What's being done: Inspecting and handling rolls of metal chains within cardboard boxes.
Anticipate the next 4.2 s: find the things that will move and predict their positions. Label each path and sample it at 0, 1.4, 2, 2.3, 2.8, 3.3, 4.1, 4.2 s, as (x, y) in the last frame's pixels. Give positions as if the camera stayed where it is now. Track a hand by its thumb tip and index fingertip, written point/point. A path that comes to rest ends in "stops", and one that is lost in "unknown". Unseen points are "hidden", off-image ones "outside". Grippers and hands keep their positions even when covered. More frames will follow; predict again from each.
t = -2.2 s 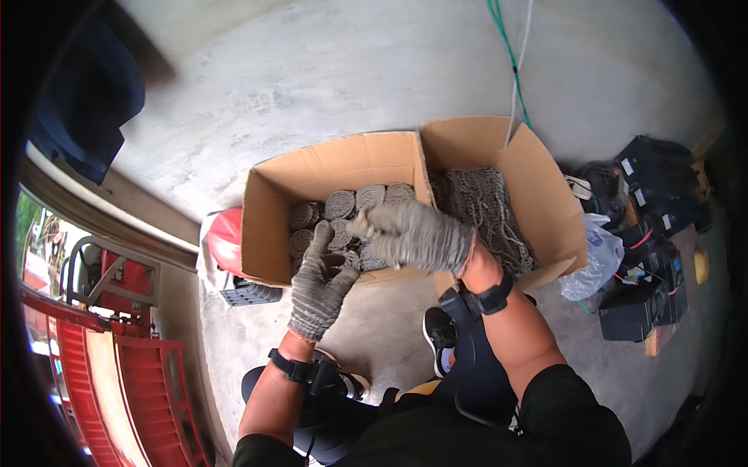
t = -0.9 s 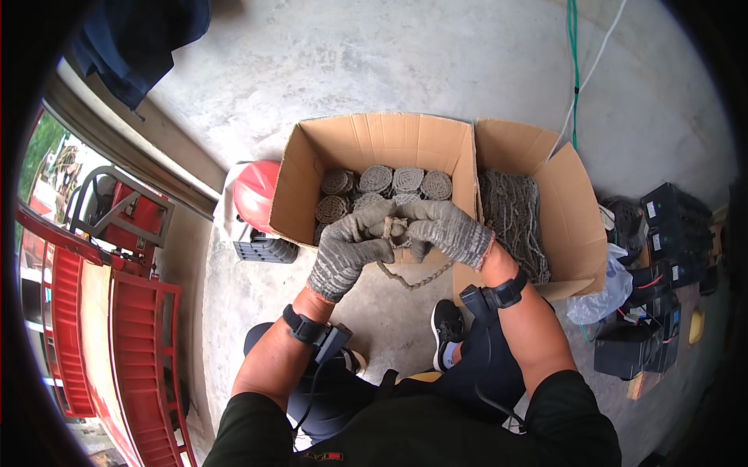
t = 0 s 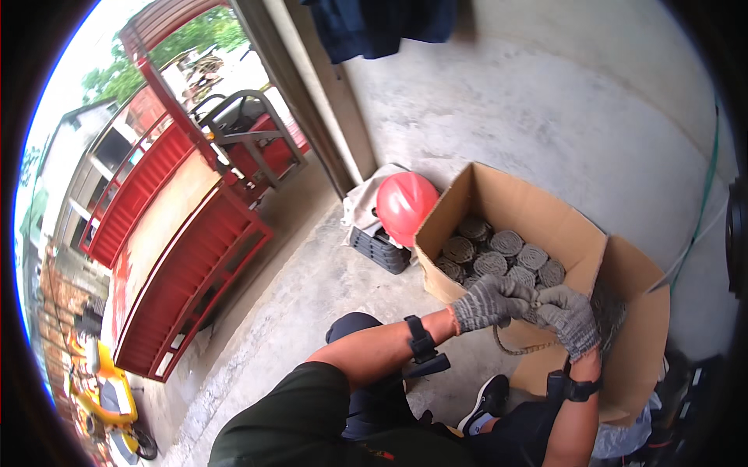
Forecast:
metal roller chain: (533, 315) (510, 318) (526, 294) (523, 284) (514, 282) stops
left hand: (524, 308)/(529, 301) (530, 298)/(533, 298) (521, 297)/(532, 280) (520, 290)/(528, 266) (509, 291)/(515, 264) (519, 305)/(527, 279) (508, 297)/(523, 267) (508, 297)/(523, 266)
right hand: (541, 311)/(539, 303) (530, 306)/(525, 293) (532, 300)/(532, 270) (509, 313)/(516, 279) (509, 308)/(508, 286) (506, 303)/(507, 288) (511, 308)/(508, 296) (511, 310)/(509, 295)

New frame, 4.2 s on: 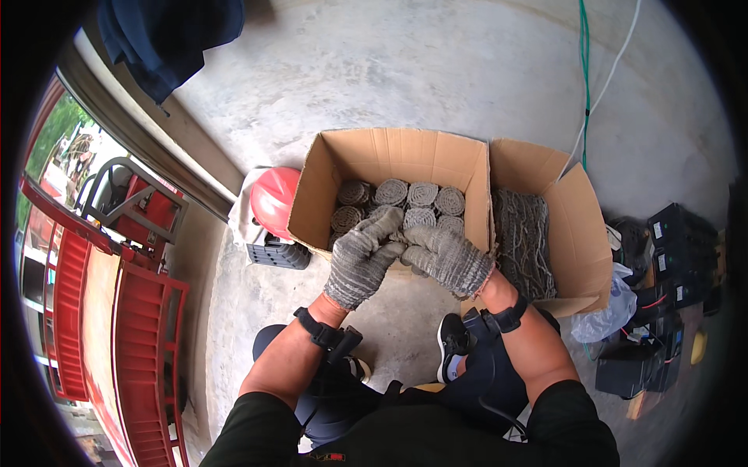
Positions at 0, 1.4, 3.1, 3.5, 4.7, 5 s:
metal roller chain: (399, 238) (406, 242) (438, 269) (443, 265) (443, 264) (443, 274)
left hand: (398, 250)/(397, 214) (400, 255)/(403, 229) (423, 256)/(415, 241) (418, 253)/(412, 234) (418, 258)/(415, 233) (427, 260)/(420, 236)
right hand: (407, 261)/(400, 247) (415, 240)/(409, 222) (415, 251)/(415, 251) (425, 239)/(419, 238) (430, 236)/(423, 233) (428, 244)/(421, 240)

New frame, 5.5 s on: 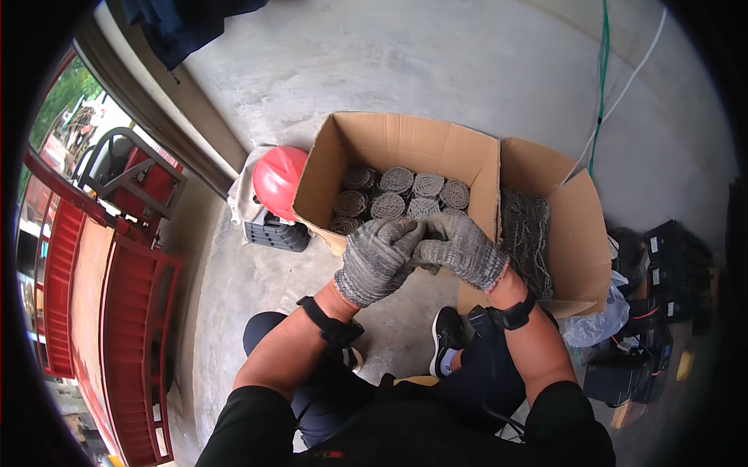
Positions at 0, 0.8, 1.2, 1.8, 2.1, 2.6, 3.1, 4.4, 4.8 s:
metal roller chain: (420, 239) (411, 226) (404, 235) (399, 224) (402, 221) (415, 255) (411, 222) (409, 217) (422, 199)
left hand: (412, 261)/(422, 227) (400, 237)/(397, 210) (408, 249)/(409, 229) (398, 232)/(398, 211) (404, 229)/(399, 203) (425, 248)/(429, 220) (395, 232)/(398, 204) (407, 231)/(401, 197) (391, 206)/(389, 163)
right hand: (418, 249)/(415, 241) (412, 244)/(409, 206) (405, 250)/(402, 204) (407, 243)/(403, 209) (409, 239)/(405, 209) (409, 251)/(410, 233) (410, 242)/(416, 195) (416, 235)/(419, 198) (462, 223)/(460, 211)

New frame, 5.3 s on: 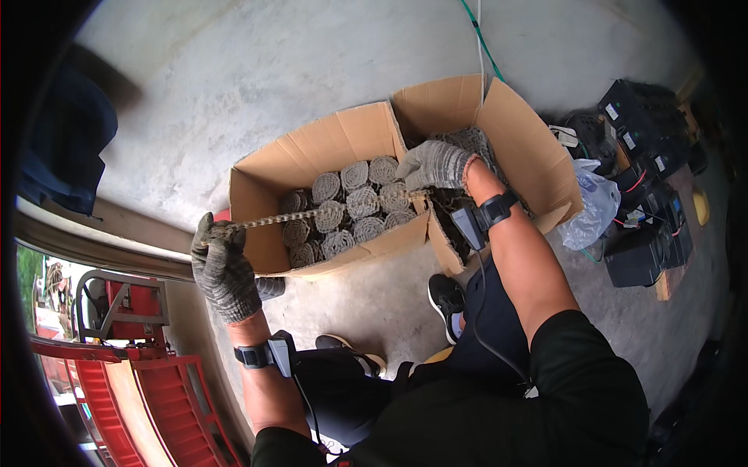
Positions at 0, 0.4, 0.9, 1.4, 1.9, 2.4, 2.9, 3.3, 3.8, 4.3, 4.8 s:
metal roller chain: (333, 209) (339, 210) (342, 202) (368, 157) (365, 159) (365, 157) (378, 153) (366, 166) (385, 136) (394, 132) (363, 170)
left hand: (214, 241)/(210, 215) (214, 239)/(209, 217) (220, 231)/(214, 219) (220, 230)/(216, 221) (208, 234)/(206, 225) (210, 235)/(203, 223) (234, 231)/(228, 216) (223, 232)/(210, 222) (258, 237)/(233, 223) (270, 214)/(261, 204) (246, 211)/(241, 206)
right hand: (408, 189)/(402, 176) (430, 188)/(417, 172) (411, 190)/(416, 176) (412, 131)/(398, 126) (404, 130)/(387, 132) (389, 147)/(392, 134) (403, 130)/(394, 116) (400, 147)/(407, 137) (415, 109)/(414, 111) (430, 101)/(418, 103) (389, 146)/(377, 156)

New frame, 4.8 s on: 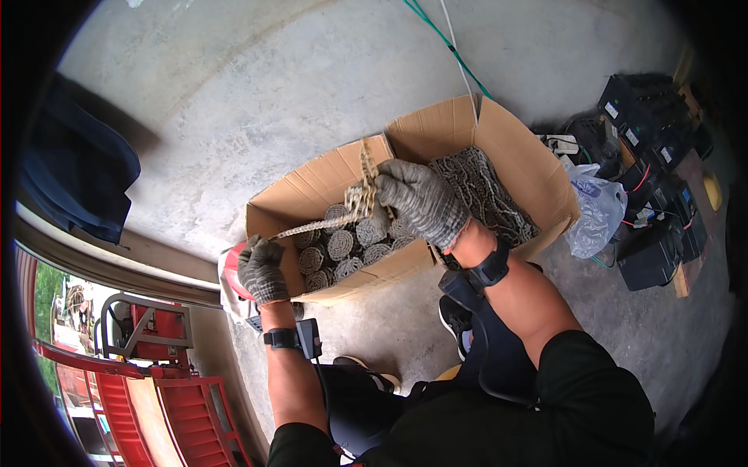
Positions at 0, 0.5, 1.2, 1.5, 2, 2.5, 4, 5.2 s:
metal roller chain: (361, 202) (358, 230) (327, 218) (336, 210) (311, 217) (308, 190) (364, 181) (274, 262)
left hand: (262, 242)/(258, 237) (241, 252)/(235, 241) (189, 290)/(180, 280) (194, 284)/(186, 275) (138, 251)/(129, 245) (76, 173)/(67, 162) (200, 315)/(201, 313) (279, 271)/(260, 250)
right hand: (374, 182)/(367, 191) (371, 197)/(354, 209) (391, 168)/(392, 171) (400, 153)/(398, 161) (388, 183)/(389, 190) (337, 253)/(328, 261) (443, 120)/(442, 104) (294, 270)/(282, 250)

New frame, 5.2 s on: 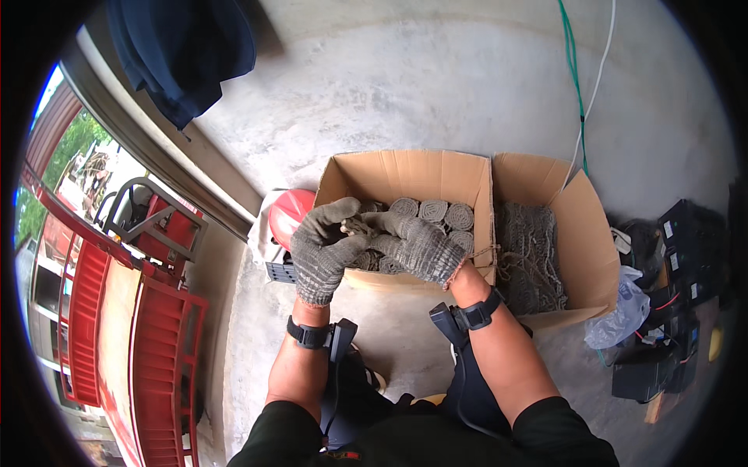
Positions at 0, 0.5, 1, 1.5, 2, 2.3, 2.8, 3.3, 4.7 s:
metal roller chain: (356, 226) (339, 227) (334, 234) (335, 231) (338, 229) (358, 220) (372, 209) (371, 218) (368, 213)
left hand: (362, 239)/(350, 208) (335, 230)/(324, 203) (333, 240)/(324, 215) (338, 239)/(327, 213) (340, 236)/(323, 211) (363, 227)/(347, 202) (373, 222)/(358, 195) (358, 214)/(366, 203) (382, 223)/(359, 186)
right hand: (372, 243)/(365, 219) (358, 241)/(363, 235) (348, 247)/(347, 242) (346, 243)/(350, 234) (352, 240)/(350, 246) (359, 227)/(362, 238) (370, 220)/(372, 210) (371, 237)/(373, 192) (376, 223)/(369, 203)

